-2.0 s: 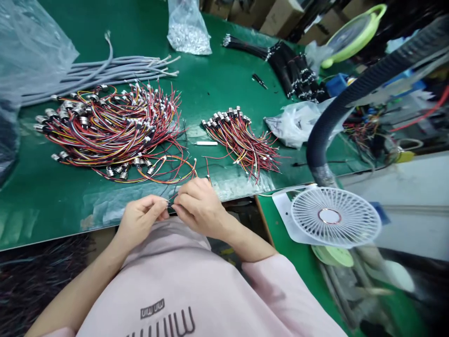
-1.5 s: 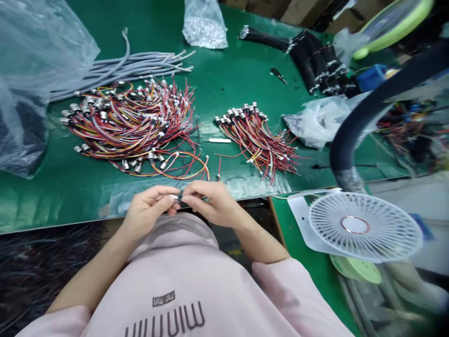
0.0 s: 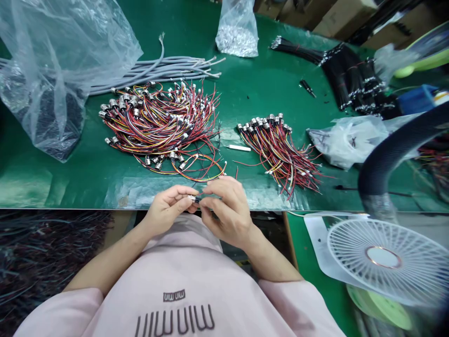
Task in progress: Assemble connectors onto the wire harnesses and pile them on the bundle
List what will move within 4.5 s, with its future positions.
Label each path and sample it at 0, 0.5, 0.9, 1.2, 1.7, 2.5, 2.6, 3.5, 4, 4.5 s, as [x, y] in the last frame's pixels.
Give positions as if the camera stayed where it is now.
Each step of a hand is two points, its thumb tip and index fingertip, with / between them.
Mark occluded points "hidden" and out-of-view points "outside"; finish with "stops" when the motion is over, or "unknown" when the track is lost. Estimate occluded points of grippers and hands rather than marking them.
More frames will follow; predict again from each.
wire harness with metal connector: [200, 200] [205, 206] [201, 205] [200, 205] [199, 204] [201, 203] [201, 203] [205, 203] [205, 207] [204, 209]
right hand: [207, 204]/[204, 208] [211, 205]/[205, 210] [216, 206]/[206, 213] [208, 208]/[203, 210] [207, 203]/[205, 210] [209, 202]/[204, 209] [208, 202]/[203, 209] [209, 202]/[205, 206] [209, 205]/[205, 210] [215, 209]/[206, 215]

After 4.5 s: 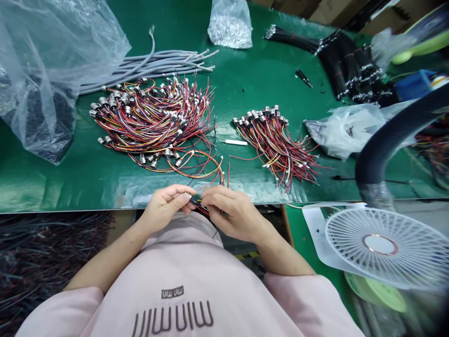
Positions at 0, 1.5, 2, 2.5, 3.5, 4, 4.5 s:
wire harness with metal connector: [200, 205] [198, 200] [200, 198] [201, 199] [194, 196] [214, 191] [301, 109]
right hand: [211, 205]/[202, 211] [207, 201]/[203, 207] [206, 202]/[204, 207] [206, 200]/[202, 203] [196, 197]/[194, 202] [261, 197]/[243, 211] [308, 119]/[303, 121]

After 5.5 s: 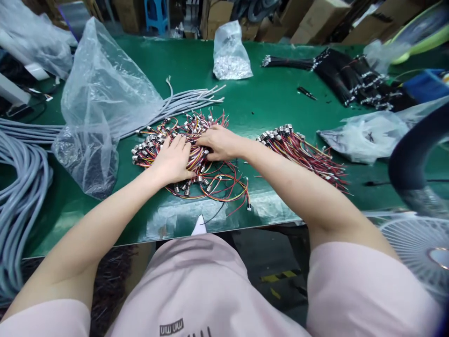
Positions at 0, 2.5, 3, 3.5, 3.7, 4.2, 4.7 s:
large bundle of red, yellow and black wire harnesses: [181, 150] [198, 134] [206, 150] [194, 153] [189, 155] stops
wire harness with metal connector: hidden hidden hidden [233, 149] [281, 107] [216, 215] [238, 209]
left hand: [193, 171]/[190, 147] [189, 134]/[188, 124] [212, 160]/[200, 149] [206, 167]/[208, 145] [204, 163]/[206, 145] [215, 189]/[223, 186] [235, 225]/[237, 227]
right hand: [206, 155]/[197, 147] [243, 132]/[237, 133] [245, 147]/[237, 148] [235, 147]/[243, 153] [331, 83]/[348, 96] [227, 229]/[230, 234] [254, 194]/[235, 196]

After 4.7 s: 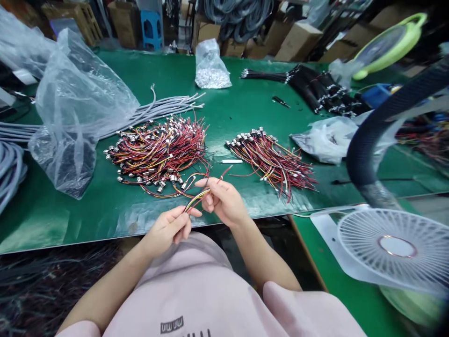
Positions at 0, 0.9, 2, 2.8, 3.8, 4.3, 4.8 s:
wire harness with metal connector: [197, 198] [205, 204] [205, 214] [227, 218] [204, 219] [206, 216] [203, 221]
left hand: [191, 212]/[200, 217] [207, 206]/[200, 216] [204, 212]/[201, 219] [198, 220]/[199, 227] [199, 223]/[201, 217] [188, 217]/[190, 211] [194, 221]/[199, 219]
right hand: [208, 182]/[196, 186] [208, 197]/[206, 194] [205, 207]/[196, 198] [260, 195]/[260, 197] [209, 219]/[204, 221] [214, 217]/[209, 216] [205, 221]/[200, 222]

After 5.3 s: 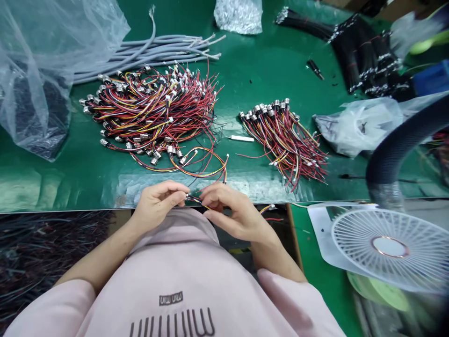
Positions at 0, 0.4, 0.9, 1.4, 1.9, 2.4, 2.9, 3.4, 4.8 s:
wire harness with metal connector: [200, 201] [200, 203] [201, 210] [202, 207] [201, 204] [200, 205] [198, 202] [197, 203] [197, 195]
left hand: [188, 192]/[189, 193] [188, 204]/[192, 196] [187, 205]/[192, 196] [190, 201]/[191, 194] [188, 203]/[189, 193] [189, 204]/[193, 194] [192, 203]/[195, 195] [192, 203]/[195, 196] [194, 194]/[190, 190]
right hand: [205, 212]/[204, 209] [207, 205]/[208, 210] [204, 208]/[205, 213] [204, 208]/[207, 212] [200, 209]/[199, 206] [202, 207]/[206, 211] [199, 200]/[197, 204] [204, 201]/[200, 208] [205, 198]/[202, 203]

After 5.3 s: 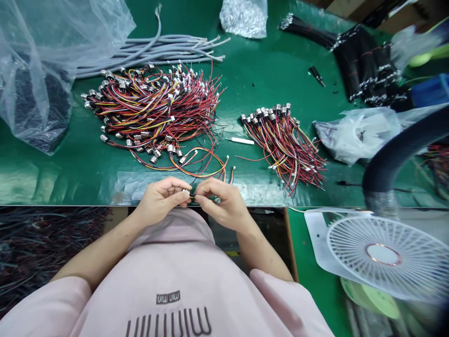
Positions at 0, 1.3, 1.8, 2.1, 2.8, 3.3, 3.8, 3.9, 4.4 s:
wire harness with metal connector: [194, 197] [194, 195] [191, 194] [195, 196] [190, 196] [189, 196] [248, 183] [290, 155] [299, 127]
left hand: [192, 194]/[191, 188] [186, 186]/[185, 186] [193, 192]/[187, 192] [186, 184]/[185, 188] [191, 189]/[186, 192] [189, 184]/[184, 191] [179, 180]/[182, 174] [178, 181]/[178, 173] [173, 179]/[174, 176]
right hand: [198, 195]/[200, 203] [203, 199]/[199, 202] [194, 195]/[193, 202] [207, 193]/[196, 200] [195, 195]/[191, 200] [192, 193]/[194, 195] [275, 193]/[259, 202] [307, 162]/[290, 173] [305, 129]/[301, 131]

